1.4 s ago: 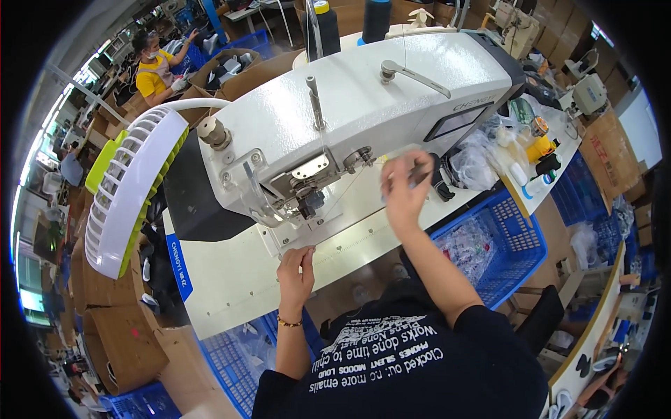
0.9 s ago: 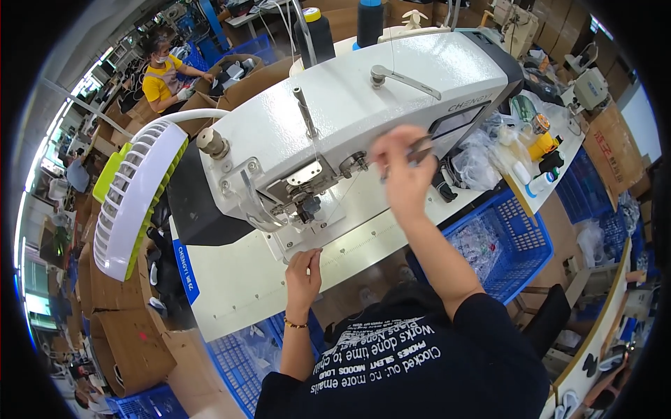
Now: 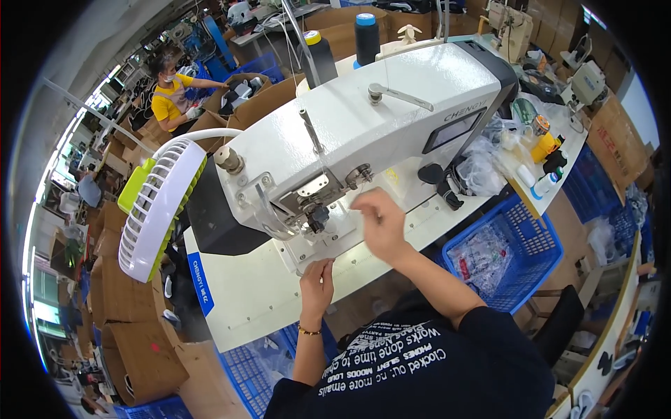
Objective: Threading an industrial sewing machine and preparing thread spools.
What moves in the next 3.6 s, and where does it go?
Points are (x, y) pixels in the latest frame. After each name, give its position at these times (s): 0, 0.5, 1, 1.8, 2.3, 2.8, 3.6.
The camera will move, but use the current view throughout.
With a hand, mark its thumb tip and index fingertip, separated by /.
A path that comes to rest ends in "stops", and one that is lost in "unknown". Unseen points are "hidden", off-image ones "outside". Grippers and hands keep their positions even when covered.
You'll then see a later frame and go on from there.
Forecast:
small metal thread snips: (418, 174) (418, 180) (420, 161) (381, 205) (452, 126) (385, 203) hidden
thin white sewing thread: (342, 230) (343, 220) (345, 220) (323, 247) (328, 245) (329, 245) (335, 248)
left hand: (329, 264)/(332, 262) (325, 264)/(327, 261) (325, 267)/(327, 263) (270, 298)/(280, 301) (278, 302)/(288, 303) (286, 304)/(296, 306) (297, 313)/(307, 313)
right hand: (366, 200)/(361, 205) (390, 177)/(386, 176) (396, 169)/(396, 157) (366, 189)/(375, 169) (427, 116)/(431, 115) (361, 191)/(378, 164) (405, 52)/(396, 60)

